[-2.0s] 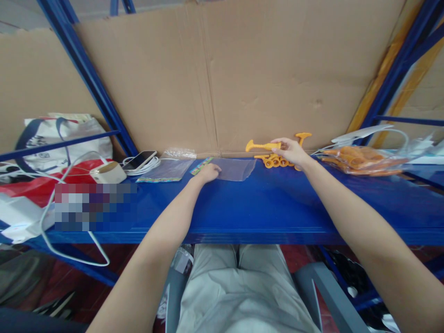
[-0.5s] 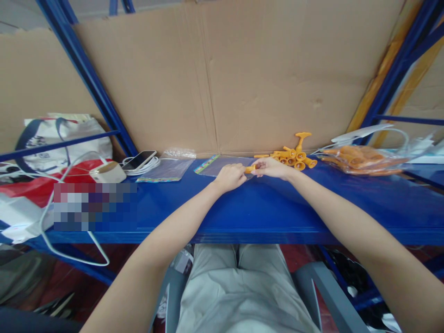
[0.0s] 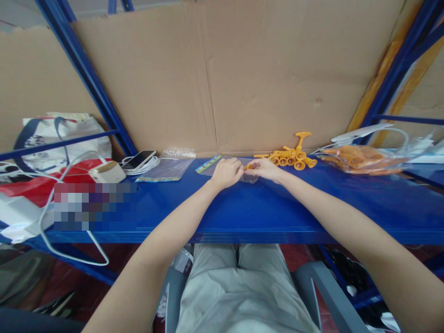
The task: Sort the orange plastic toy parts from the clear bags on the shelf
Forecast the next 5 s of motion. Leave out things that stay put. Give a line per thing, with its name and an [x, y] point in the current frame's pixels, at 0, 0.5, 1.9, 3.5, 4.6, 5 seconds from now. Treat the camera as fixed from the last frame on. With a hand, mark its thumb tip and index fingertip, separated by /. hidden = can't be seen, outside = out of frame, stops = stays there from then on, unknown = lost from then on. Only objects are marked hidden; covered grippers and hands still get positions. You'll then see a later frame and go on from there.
clear plastic bag with printed header: [225, 168] [229, 167] [227, 168] [229, 169] [234, 174] [236, 176]
orange plastic toy part: [246, 168] [234, 169] [217, 173] [222, 172] [225, 176] [227, 178]
orange plastic toy part: [265, 156] [265, 156] [264, 157] [263, 153] [252, 167] [250, 168]
left hand: [238, 166]/[238, 169] [204, 165]/[210, 163] [205, 169]/[207, 165] [216, 167]/[218, 163] unknown
right hand: [242, 172]/[245, 170] [243, 174]/[246, 169] [269, 158]/[264, 156] [271, 155]/[269, 151] [264, 168]/[257, 164] [258, 171]/[255, 170]

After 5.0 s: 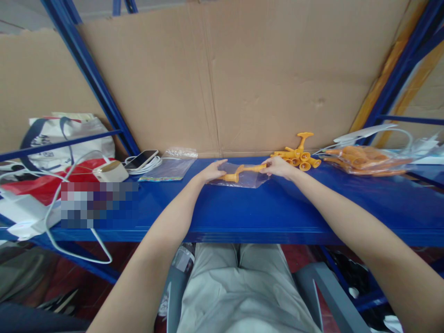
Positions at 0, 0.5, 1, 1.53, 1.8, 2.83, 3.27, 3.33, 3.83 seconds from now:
orange plastic toy part: [228, 178] [228, 178] [232, 179] [234, 181] [233, 181] [230, 183] [225, 182] [223, 182] [219, 181]
orange plastic toy part: [252, 168] [241, 172] [238, 167] [240, 168] [240, 168] [239, 169] [236, 169] [234, 169] [228, 169]
left hand: [224, 173]/[227, 160] [224, 163]/[226, 156] [227, 164]/[231, 160] [228, 167]/[234, 169] [228, 167]/[232, 171] [233, 167]/[236, 166] [228, 165]/[233, 166] [226, 164]/[230, 166] [221, 164]/[224, 165]
right hand: [260, 172]/[257, 170] [248, 175]/[248, 175] [249, 171]/[249, 169] [244, 182]/[239, 178] [244, 181]/[240, 178] [248, 177]/[242, 173] [252, 171]/[244, 171] [257, 166]/[249, 167] [278, 168]/[272, 163]

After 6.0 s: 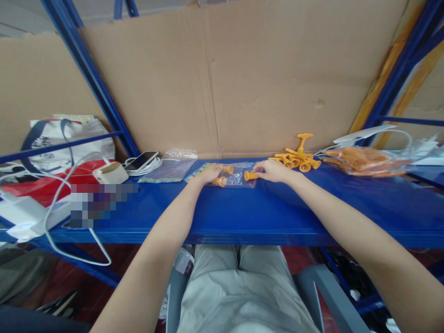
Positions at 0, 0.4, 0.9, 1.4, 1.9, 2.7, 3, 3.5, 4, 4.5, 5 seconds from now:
clear plastic bag with printed header: [228, 176] [228, 175] [230, 177] [234, 178] [236, 179] [239, 179] [240, 179] [239, 179] [238, 177] stops
orange plastic toy part: [219, 182] [218, 182] [222, 183] [224, 185] [224, 187] [225, 188] [227, 188] [228, 187] [227, 185] [230, 183] [230, 182]
orange plastic toy part: [228, 170] [228, 170] [231, 171] [236, 172] [235, 174] [234, 175] [234, 176] [235, 176] [234, 174] hidden hidden
orange plastic toy part: [255, 176] [257, 175] [254, 172] [255, 170] [255, 171] [253, 172] [246, 172] [239, 170] stops
left hand: [222, 164]/[224, 168] [222, 165]/[224, 168] [225, 167]/[228, 168] [232, 167]/[233, 171] [230, 167]/[232, 172] [225, 162]/[224, 163] [226, 161]/[228, 161] [224, 157]/[228, 159] [225, 167]/[225, 170] [228, 168]/[227, 173] [228, 167]/[229, 172]
right hand: [257, 172]/[253, 172] [269, 174]/[266, 176] [261, 173]/[261, 173] [262, 173]/[263, 171] [263, 174]/[264, 173] [260, 172]/[260, 174] [256, 171]/[253, 171] [251, 171]/[253, 169] [243, 170]/[246, 174] [243, 176]/[241, 175] [248, 175]/[244, 174]

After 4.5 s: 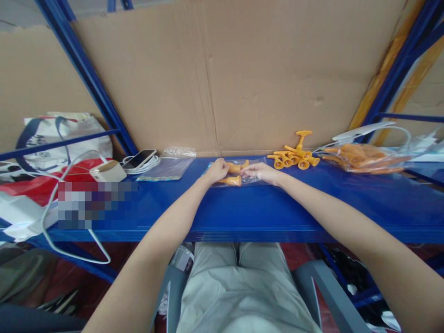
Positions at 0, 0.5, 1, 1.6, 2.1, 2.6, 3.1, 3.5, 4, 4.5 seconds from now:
orange plastic toy part: hidden [279, 163] [272, 158] [268, 164] [265, 153] [262, 172] [259, 169] [250, 168] [244, 170] [238, 170]
left hand: [227, 166]/[225, 171] [227, 165]/[227, 170] [226, 166]/[225, 170] [225, 165]/[224, 168] [223, 164]/[223, 166] [222, 164]/[222, 165] [214, 157]/[215, 158] unknown
right hand: [241, 174]/[240, 173] [247, 172]/[243, 172] [270, 158]/[267, 158] [272, 165]/[262, 162] [262, 158]/[258, 151] [259, 165]/[257, 165] [266, 168]/[265, 172] [257, 170]/[255, 171] [252, 171]/[252, 171] [254, 171]/[251, 173]

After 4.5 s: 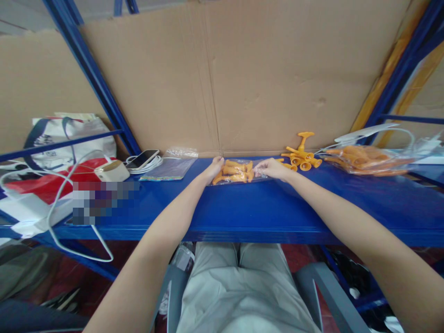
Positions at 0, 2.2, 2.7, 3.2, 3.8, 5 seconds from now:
orange plastic toy part: [291, 166] [269, 169] [272, 162] [258, 166] [252, 167] [253, 172]
right hand: [256, 172]/[253, 174] [273, 169]/[268, 167] [275, 164]/[274, 164] [262, 166]/[260, 166] [258, 170]/[256, 170] [256, 171]/[258, 168]

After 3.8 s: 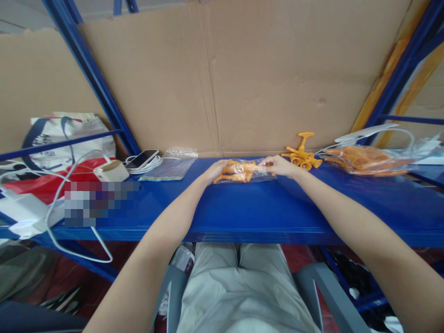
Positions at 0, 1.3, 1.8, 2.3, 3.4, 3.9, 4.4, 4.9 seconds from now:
clear plastic bag with printed header: [241, 171] [244, 172] [243, 171] [243, 172] [246, 177] [247, 181] [242, 185] [242, 184]
right hand: [258, 170]/[257, 170] [256, 171]/[258, 168] [253, 170]/[253, 168] [256, 168]/[257, 167] [270, 158]/[276, 163] [262, 167]/[262, 168] [258, 168]/[259, 166] [257, 167]/[260, 166]

